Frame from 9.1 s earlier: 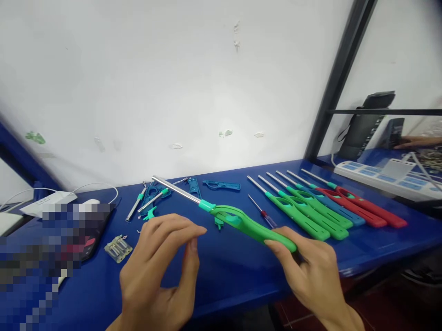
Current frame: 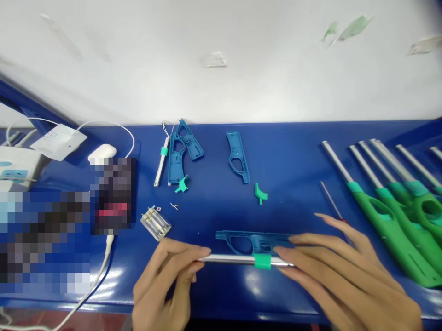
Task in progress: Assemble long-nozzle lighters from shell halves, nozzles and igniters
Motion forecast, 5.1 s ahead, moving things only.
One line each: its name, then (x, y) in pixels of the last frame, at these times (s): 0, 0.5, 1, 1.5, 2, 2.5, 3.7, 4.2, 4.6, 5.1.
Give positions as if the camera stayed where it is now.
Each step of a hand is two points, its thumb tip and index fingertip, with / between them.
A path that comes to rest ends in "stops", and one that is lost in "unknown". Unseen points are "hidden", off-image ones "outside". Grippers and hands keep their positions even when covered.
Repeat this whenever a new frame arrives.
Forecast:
metal nozzle with green collar and wired igniter: (262, 261) (249, 277) (210, 259) (202, 247) (200, 243) (194, 245) (190, 241) (189, 242) (189, 243) (202, 238)
left hand: (187, 257)/(207, 255) (237, 295)/(230, 257) (211, 259)/(219, 252) (197, 252)/(209, 244) (198, 250)/(209, 240) (196, 250)/(207, 240) (185, 248)/(203, 236) (183, 247)/(204, 233) (185, 249)/(204, 233) (207, 247)/(225, 237)

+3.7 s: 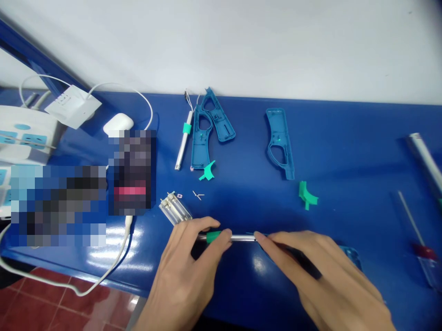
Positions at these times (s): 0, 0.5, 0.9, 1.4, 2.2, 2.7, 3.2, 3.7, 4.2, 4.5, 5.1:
metal nozzle with green collar and wired igniter: (215, 237) (214, 237) (214, 238) (232, 237) (231, 231) (231, 229) (230, 228) (230, 230) (229, 231) (232, 231) (229, 229)
blue lighter shell half: (349, 256) (349, 256) (349, 256) (311, 252) (312, 252) (311, 250) (309, 250) (309, 250) (308, 249) (313, 249) (307, 249)
left hand: (208, 241)/(230, 233) (206, 240)/(232, 231) (209, 243)/(232, 231) (236, 247)/(261, 241) (241, 246)/(268, 245) (240, 246)/(267, 244) (241, 244)/(267, 244) (241, 245)/(267, 243) (242, 247)/(267, 244) (241, 246)/(267, 242) (235, 241)/(266, 239)
right hand: (306, 268)/(259, 241) (296, 266)/(256, 240) (298, 266)/(259, 238) (332, 269)/(329, 243) (333, 264)/(321, 259) (327, 256)/(319, 254) (328, 267)/(316, 262) (344, 286)/(325, 282) (341, 281)/(319, 269) (349, 275)/(321, 268) (332, 265)/(318, 259)

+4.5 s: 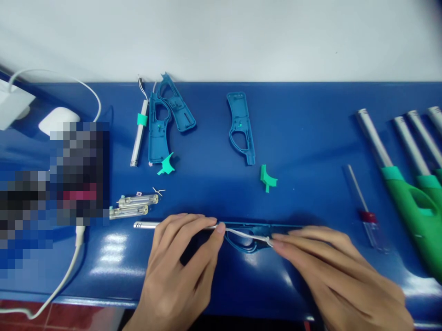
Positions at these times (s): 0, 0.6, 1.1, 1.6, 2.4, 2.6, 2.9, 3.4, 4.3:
metal nozzle with green collar and wired igniter: (189, 226) (189, 224) (188, 223) (184, 230) (178, 234) (178, 234) (179, 228) (182, 225) (181, 221)
green plastic trigger: (267, 179) (267, 179) (267, 179) (267, 179) (238, 245) (231, 245) (240, 241) (244, 236) (247, 245)
left hand: (205, 239)/(227, 232) (200, 235)/(227, 228) (195, 235)/(227, 228) (200, 233)/(227, 226) (234, 243)/(245, 241) (228, 240)/(228, 238) (237, 242)/(233, 242) (245, 239)/(237, 251) (245, 246)/(258, 241)
right hand: (300, 252)/(275, 249) (289, 244)/(275, 241) (284, 237)/(277, 239) (268, 192)/(277, 178) (274, 257)/(284, 240) (279, 250)/(284, 239) (283, 241)/(282, 242) (283, 241)/(285, 244) (280, 237)/(282, 243)

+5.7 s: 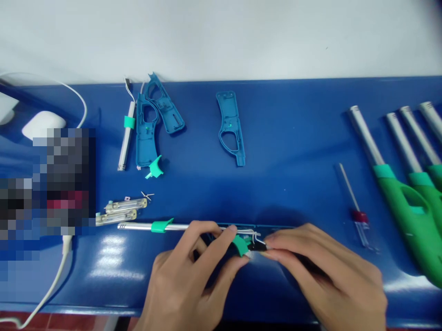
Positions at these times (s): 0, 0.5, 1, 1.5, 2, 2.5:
metal nozzle with green collar and wired igniter: (167, 226) (166, 227) (165, 225) (170, 211) stops
blue lighter shell half: (258, 233) (258, 233) (258, 233) (246, 228) stops
left hand: (236, 250)/(239, 233) (229, 251)/(238, 238) (224, 247)/(233, 233) (216, 249)/(237, 235) (223, 250)/(240, 240) (224, 251)/(246, 239)
right hand: (273, 245)/(272, 249) (276, 249)/(270, 252) (274, 244)/(266, 249) (267, 247)/(259, 246) (269, 251)/(260, 250) (263, 245)/(256, 247)

